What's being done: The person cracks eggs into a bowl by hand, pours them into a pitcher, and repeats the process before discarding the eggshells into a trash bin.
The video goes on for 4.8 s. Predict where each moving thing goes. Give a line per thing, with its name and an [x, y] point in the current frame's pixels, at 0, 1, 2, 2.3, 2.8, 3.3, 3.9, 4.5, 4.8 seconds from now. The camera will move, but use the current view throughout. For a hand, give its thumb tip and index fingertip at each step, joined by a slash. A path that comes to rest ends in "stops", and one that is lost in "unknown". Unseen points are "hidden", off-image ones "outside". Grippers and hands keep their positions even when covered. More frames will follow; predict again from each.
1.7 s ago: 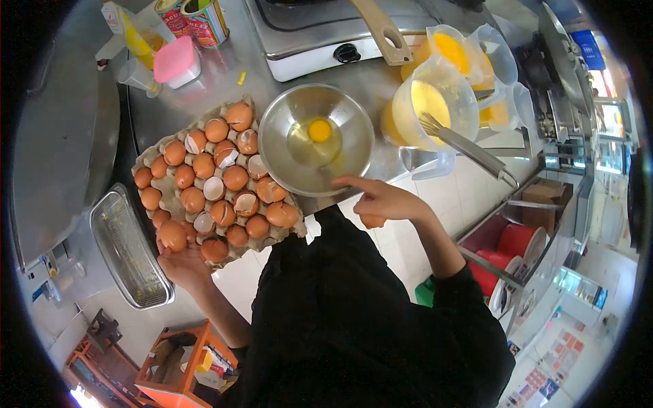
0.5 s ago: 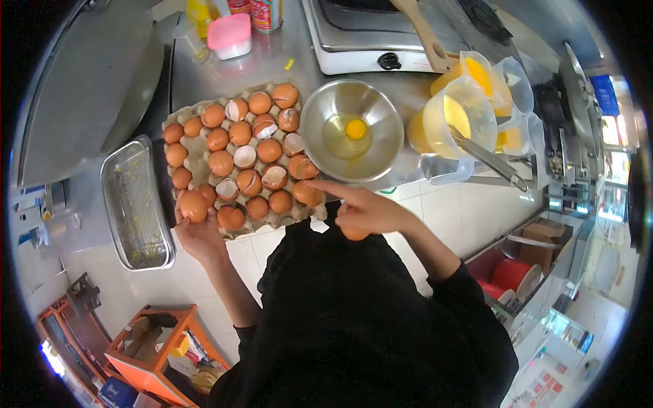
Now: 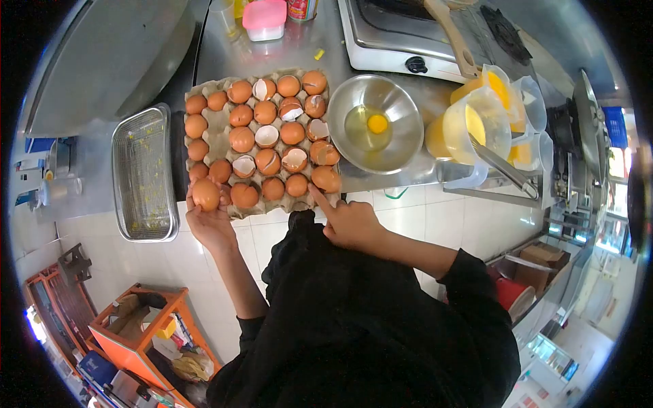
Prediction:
brown egg: [206, 194] [373, 118] [369, 109] [370, 106] [377, 116] [158, 218] [268, 130] [389, 112] [385, 108]
brown egg: [379, 188] [398, 118] [388, 111] [387, 109] [391, 118] [307, 127] [218, 147] stops
brown egg: [216, 100] [216, 100] [216, 100] [216, 100] [216, 100] [214, 101] [307, 85] [415, 118] [401, 112]
left hand: [195, 204]/[194, 180] [369, 110]/[377, 109] [389, 122]/[388, 103] [388, 121]/[386, 103] [384, 129]/[387, 105] [163, 198]/[151, 194] [249, 131]/[260, 117] [388, 103]/[392, 101] [406, 119]/[404, 104]
right hand: [331, 226]/[314, 184] [404, 132]/[420, 112] [396, 124]/[400, 103] [396, 121]/[398, 102] [397, 136]/[400, 104] [207, 133]/[208, 111] [293, 94]/[305, 69] [436, 120]/[435, 116] [423, 117]/[415, 109]

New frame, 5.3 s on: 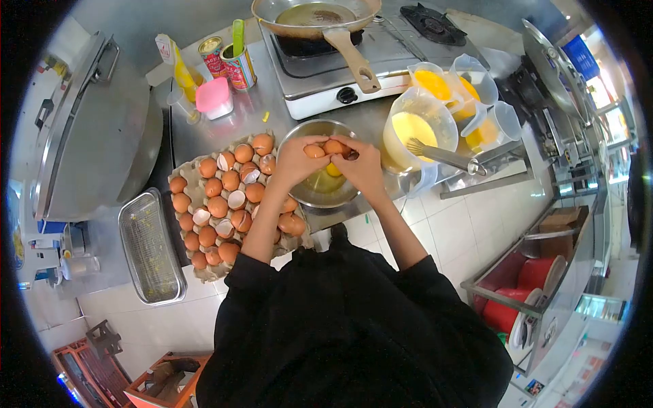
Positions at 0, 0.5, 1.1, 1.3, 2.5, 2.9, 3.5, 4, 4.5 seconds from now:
brown egg: [314, 151] [313, 153] [299, 159] [250, 173] [230, 219] [316, 162] [316, 157] [312, 162] [186, 287]
brown egg: [335, 147] [334, 147] [324, 150] [294, 155] [196, 197] stops
brown egg: [199, 260] [199, 260] [199, 260] [199, 260] [256, 189] [336, 153] [338, 150] [329, 154] [191, 265]
left hand: [330, 157]/[327, 139] [329, 159]/[325, 137] [311, 161]/[309, 131] [262, 166]/[246, 143] [220, 225]/[224, 212] [310, 154]/[319, 149] [334, 159]/[333, 144] [323, 169]/[321, 138] [172, 282]/[171, 272]
right hand: [336, 156]/[336, 139] [334, 160]/[333, 136] [324, 169]/[318, 143] [285, 178]/[287, 146] [249, 211]/[251, 175] [331, 165]/[348, 147] [341, 159]/[343, 140] [340, 169]/[333, 142] [196, 274]/[185, 251]

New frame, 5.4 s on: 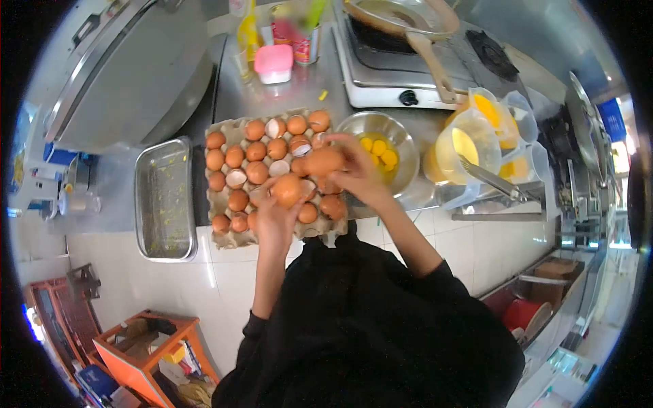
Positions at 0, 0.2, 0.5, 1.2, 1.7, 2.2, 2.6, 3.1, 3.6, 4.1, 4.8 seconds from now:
brown egg: [287, 189] [364, 152] [382, 151] [375, 152] [370, 157] [200, 240] [200, 238] [249, 191] [383, 150] [379, 152] [371, 135]
brown egg: [323, 160] [405, 150] [412, 151] [394, 149] [386, 152] [214, 210] [216, 205] stops
brown egg: [216, 181] [216, 181] [216, 181] [216, 181] [216, 181] [216, 181] [215, 184] [275, 146] [411, 151] [398, 151] [387, 134]
left hand: [273, 191]/[276, 178] [349, 148]/[360, 142] [376, 141]/[382, 139] [392, 160]/[390, 142] [381, 165]/[384, 137] [213, 224]/[200, 212] [202, 223]/[198, 217] [236, 195]/[245, 179] [381, 142]/[384, 138] [396, 158]/[395, 143] [388, 146]/[389, 123]
right hand: [324, 177]/[323, 147] [395, 167]/[415, 143] [408, 158]/[423, 146] [398, 160]/[402, 139] [395, 168]/[395, 142] [221, 205]/[216, 185] [220, 180]/[211, 182] [277, 160]/[271, 135] [408, 160]/[423, 146] [406, 159]/[408, 144] [399, 152]/[398, 125]

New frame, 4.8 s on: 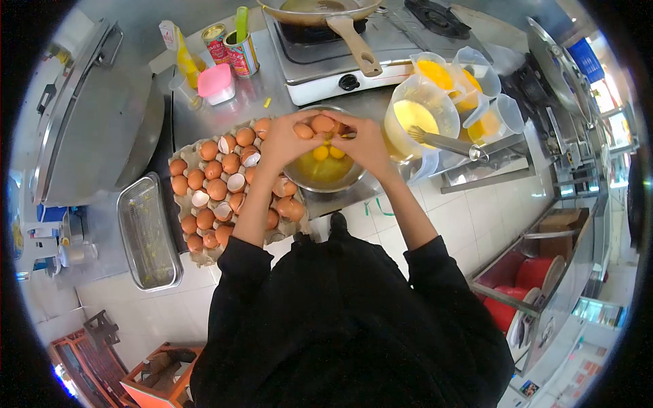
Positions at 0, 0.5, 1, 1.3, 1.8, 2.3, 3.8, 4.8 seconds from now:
brown egg: [303, 131] [252, 168] [172, 267] [172, 257] [174, 231] [294, 146] [332, 133] [307, 140]
brown egg: [323, 124] [283, 153] [184, 205] stops
brown egg: [180, 185] [180, 185] [180, 185] [180, 188] [164, 172] [329, 126] [352, 142] [334, 157]
left hand: [321, 137]/[319, 114] [272, 167]/[255, 144] [156, 256]/[156, 252] [155, 262]/[161, 248] [165, 237]/[169, 226] [280, 143]/[295, 138] [332, 143]/[332, 121] [307, 154]/[302, 127]
right hand: [333, 140]/[327, 113] [278, 174]/[270, 141] [173, 190]/[164, 185] [181, 183]/[174, 194] [173, 175]/[159, 174] [315, 147]/[336, 118] [337, 141]/[341, 122] [319, 158]/[321, 117]

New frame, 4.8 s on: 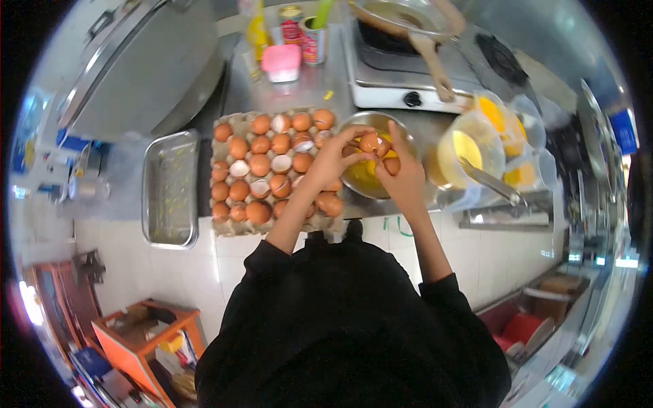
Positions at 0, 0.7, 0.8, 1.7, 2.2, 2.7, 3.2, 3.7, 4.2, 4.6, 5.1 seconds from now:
brown egg: [370, 142] [220, 150] stops
brown egg: [391, 165] [321, 177] [336, 177] [403, 170] [408, 148] [411, 152] [408, 155] [405, 161] [412, 168] [369, 163] [384, 170]
brown egg: [222, 132] [222, 132] [224, 127] [344, 134] [378, 148] [387, 141] [387, 142] [385, 146] [386, 150] [345, 141] [284, 131]
left hand: [367, 155]/[369, 129] [225, 128]/[205, 127] [229, 130]/[214, 127] [322, 119]/[347, 127] [373, 137]/[382, 140] [391, 150]/[386, 132] [386, 155]/[385, 136] [386, 157]/[386, 137] [384, 162]/[389, 140] [345, 149]/[337, 130] [261, 119]/[241, 108]
right hand: [377, 163]/[391, 124] [308, 182]/[318, 134] [320, 178]/[328, 135] [419, 170]/[405, 161] [402, 157]/[418, 136] [396, 153]/[394, 130] [394, 153]/[396, 134] [392, 157]/[395, 135] [404, 161]/[401, 141] [355, 153]/[365, 122] [399, 164]/[379, 157]

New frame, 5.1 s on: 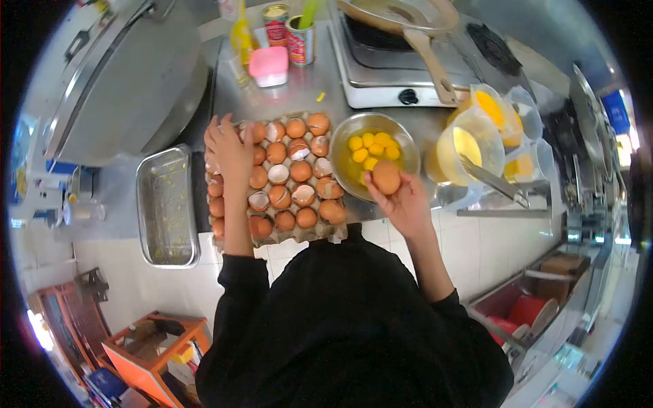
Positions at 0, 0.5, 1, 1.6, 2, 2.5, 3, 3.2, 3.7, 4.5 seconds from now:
brown egg: [386, 176] [418, 181] [399, 160] [422, 171] [392, 156] [397, 152] [397, 158] [396, 155] [392, 158] [380, 159]
brown egg: [279, 141] [232, 138] stops
left hand: [253, 130]/[232, 120] [344, 157]/[351, 130] [393, 168]/[398, 143] [357, 156]/[364, 135] [390, 162]/[393, 142] [392, 159]/[392, 139] [388, 167]/[389, 147] [391, 166]/[394, 143] [397, 174]/[398, 149] [373, 177]/[372, 129]
right hand: [401, 170]/[380, 164] [415, 191]/[422, 167] [413, 156]/[398, 157] [419, 182]/[424, 159] [400, 152]/[390, 151] [396, 160]/[401, 138] [395, 170]/[401, 145] [394, 169]/[401, 143] [396, 165]/[394, 141] [380, 170]/[383, 143]

